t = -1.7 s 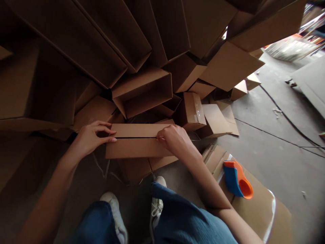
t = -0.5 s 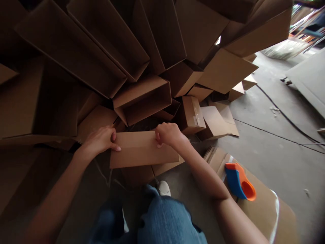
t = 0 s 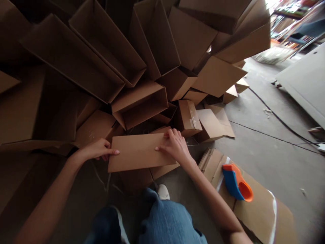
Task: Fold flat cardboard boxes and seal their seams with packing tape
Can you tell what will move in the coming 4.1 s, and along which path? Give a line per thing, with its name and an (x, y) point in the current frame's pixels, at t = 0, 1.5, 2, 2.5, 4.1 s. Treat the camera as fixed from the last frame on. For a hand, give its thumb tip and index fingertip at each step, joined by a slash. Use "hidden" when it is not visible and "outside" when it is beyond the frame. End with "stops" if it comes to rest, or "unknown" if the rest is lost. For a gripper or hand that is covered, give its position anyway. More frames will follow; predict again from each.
narrow brown cardboard box: (142, 152) (147, 151) stops
right hand: (156, 147)/(164, 137) (166, 141)/(173, 131) (166, 141)/(173, 131) (166, 141)/(172, 131) (221, 171)/(246, 178)

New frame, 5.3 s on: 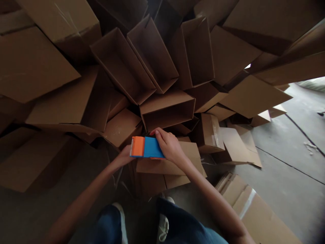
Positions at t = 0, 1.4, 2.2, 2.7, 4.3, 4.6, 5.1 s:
blue and orange tape dispenser: (148, 147) (146, 149) (169, 146) (165, 148) (160, 151) (162, 150) (164, 151)
left hand: (145, 152)/(144, 150) (136, 150)/(134, 154) (119, 148)/(111, 154) (124, 148)/(115, 155) (138, 152)/(135, 160) (141, 154)/(142, 160) (139, 154)/(143, 158)
right hand: (156, 131)/(151, 136) (156, 133)/(153, 142) (177, 135)/(183, 148) (174, 138)/(176, 149) (175, 139)/(182, 151) stops

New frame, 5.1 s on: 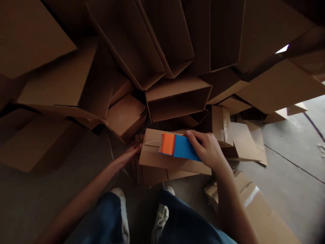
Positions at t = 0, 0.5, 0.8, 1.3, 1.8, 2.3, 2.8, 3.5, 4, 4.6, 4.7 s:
narrow brown cardboard box: (172, 156) (176, 157) (177, 160) (174, 156) (174, 158) (174, 158) (175, 158) (175, 158) (175, 156) (176, 150) (176, 150)
blue and orange tape dispenser: (179, 146) (179, 145) (179, 146) (178, 146) (178, 145) (178, 145) (180, 145) (178, 145) (179, 145) (233, 150) (265, 155)
left hand: (143, 145)/(146, 149) (138, 143)/(135, 145) (141, 118)/(143, 115) (151, 124)/(153, 126) (152, 124)/(154, 127) (152, 125)/(154, 128) (152, 125)/(153, 128) (155, 122)/(158, 125) (155, 121)/(157, 127) stops
right hand: (185, 132)/(189, 145) (186, 131)/(189, 144) (186, 131)/(189, 143) (184, 132)/(184, 142) (183, 131)/(186, 142) (184, 131)/(185, 142) (184, 131)/(186, 142) (183, 131)/(184, 141) (181, 132)/(183, 141) (236, 138)/(230, 142) (273, 143)/(260, 146)

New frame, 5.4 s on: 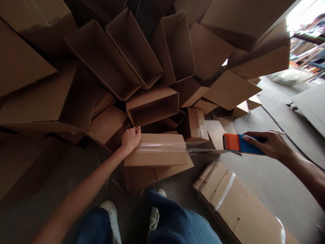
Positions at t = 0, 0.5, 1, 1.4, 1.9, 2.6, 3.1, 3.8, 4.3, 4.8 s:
narrow brown cardboard box: (156, 150) (157, 150) (156, 150) (156, 149) (156, 150) (149, 158) (150, 159) (150, 159) (150, 159) (147, 160)
blue and orange tape dispenser: (244, 144) (229, 145) (209, 148) (219, 149) (196, 152) (188, 170) (186, 168) (185, 174) (184, 174) hidden
left hand: (139, 127)/(139, 133) (139, 128)/(139, 133) (140, 129)/(139, 134) (140, 130)/(138, 133) (140, 129)/(138, 133) (139, 131)/(136, 137) (140, 131)/(135, 137) (140, 131)/(136, 137) (140, 132)/(136, 137) (137, 131)/(133, 137)
right hand: (241, 135)/(244, 139) (226, 140)/(229, 139) (207, 144)/(209, 143) (218, 147)/(215, 145) (196, 149)/(198, 148) (188, 179)/(183, 158) (187, 177)/(180, 159) (186, 180)/(182, 161) (184, 178)/(181, 160) (179, 166)/(179, 159)

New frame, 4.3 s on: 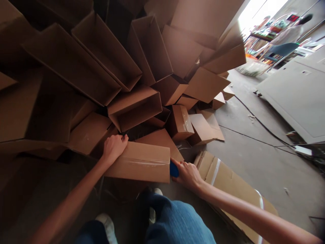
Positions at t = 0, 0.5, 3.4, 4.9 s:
narrow brown cardboard box: (139, 162) (136, 163) (137, 176) (143, 175)
blue and orange tape dispenser: (174, 169) hidden hidden (171, 148)
left hand: (126, 136)/(123, 142) (122, 136)/(120, 142) (115, 155)/(118, 162) unknown
right hand: (174, 174)/(170, 157) (169, 163)/(168, 156) (156, 151)/(162, 127) (173, 153)/(161, 155)

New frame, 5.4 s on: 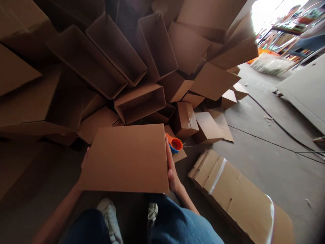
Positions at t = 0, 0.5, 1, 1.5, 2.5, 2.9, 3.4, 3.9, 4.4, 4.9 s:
narrow brown cardboard box: (126, 159) (123, 164) (132, 156) (135, 157) (131, 160) (131, 163) (132, 163) (136, 162) (135, 156) (135, 159)
right hand: (169, 172)/(163, 143) (169, 161)/(163, 140) (160, 154)/(164, 141) (151, 154)/(162, 143) (153, 158)/(165, 146) (152, 157)/(164, 145) (154, 157)/(163, 144) (160, 154)/(163, 143) (159, 150)/(157, 144) (160, 153)/(160, 146)

